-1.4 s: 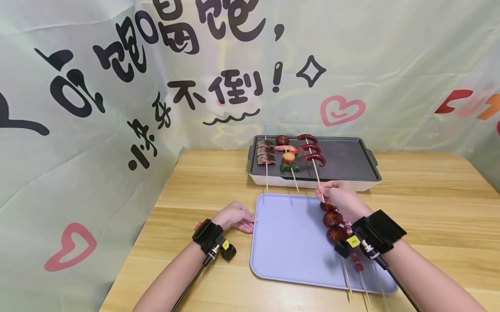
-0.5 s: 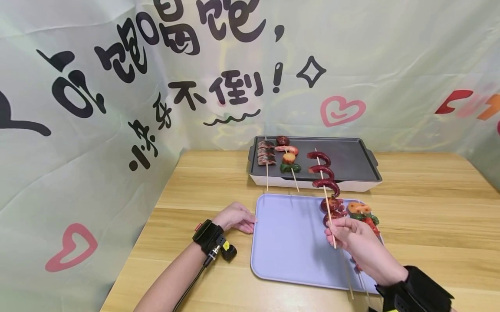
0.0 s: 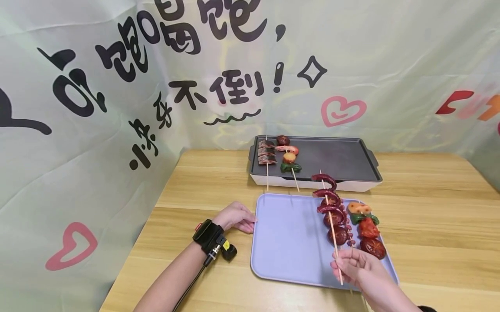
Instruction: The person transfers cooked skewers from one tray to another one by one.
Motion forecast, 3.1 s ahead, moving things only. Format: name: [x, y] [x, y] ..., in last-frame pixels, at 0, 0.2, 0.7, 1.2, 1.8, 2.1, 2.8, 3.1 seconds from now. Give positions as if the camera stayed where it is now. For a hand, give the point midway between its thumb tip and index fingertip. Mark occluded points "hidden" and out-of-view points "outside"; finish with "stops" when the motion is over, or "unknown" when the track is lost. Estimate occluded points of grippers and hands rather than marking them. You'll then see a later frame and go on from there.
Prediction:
dark red octopus tentacle skewer: [329, 209] [328, 218] [324, 226] [321, 227] [318, 226] stops
right hand: [339, 263] [337, 274] [333, 281] [329, 278] [326, 275] [327, 273] [323, 276] [331, 262]

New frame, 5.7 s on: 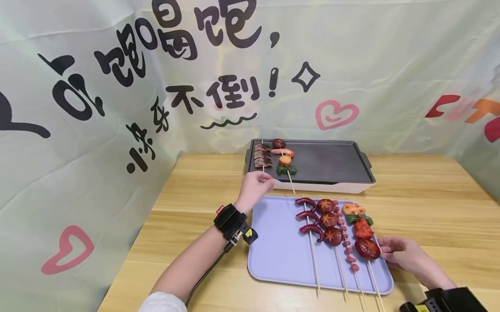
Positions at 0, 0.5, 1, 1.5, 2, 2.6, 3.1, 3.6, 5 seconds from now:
shrimp, mushroom and green pepper skewer: [285, 160] [285, 160] [285, 160] [286, 160] [286, 161] [294, 166] [294, 193] [293, 219] [288, 230]
left hand: [278, 181] [295, 186] [300, 185] [300, 185] [301, 187] [307, 198] [307, 232] [306, 267] [297, 273]

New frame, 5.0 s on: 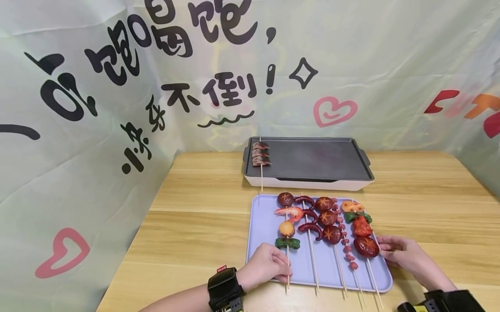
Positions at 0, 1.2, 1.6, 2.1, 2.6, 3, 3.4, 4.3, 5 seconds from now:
fish chunk skewer: [261, 160] [261, 160] [261, 160] [261, 160] [261, 160] [261, 161] [261, 161] [263, 165] [269, 187]
left hand: [296, 273] [284, 236] [267, 189] [262, 182] [268, 183] [269, 182] [269, 182] [271, 191] [277, 223]

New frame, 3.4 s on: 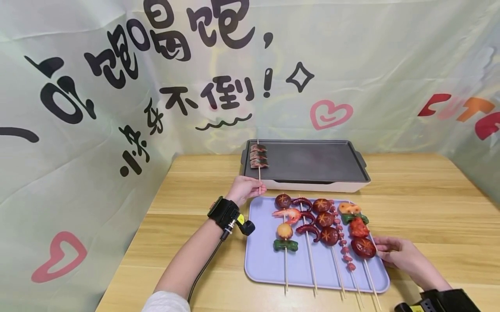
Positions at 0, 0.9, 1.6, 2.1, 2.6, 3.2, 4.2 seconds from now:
fish chunk skewer: [259, 163] [261, 167] [267, 188] [271, 215] [264, 227] [263, 229] [263, 231]
left hand: [267, 184] [269, 193] [275, 224] [280, 257] [275, 269] [273, 268] [268, 274]

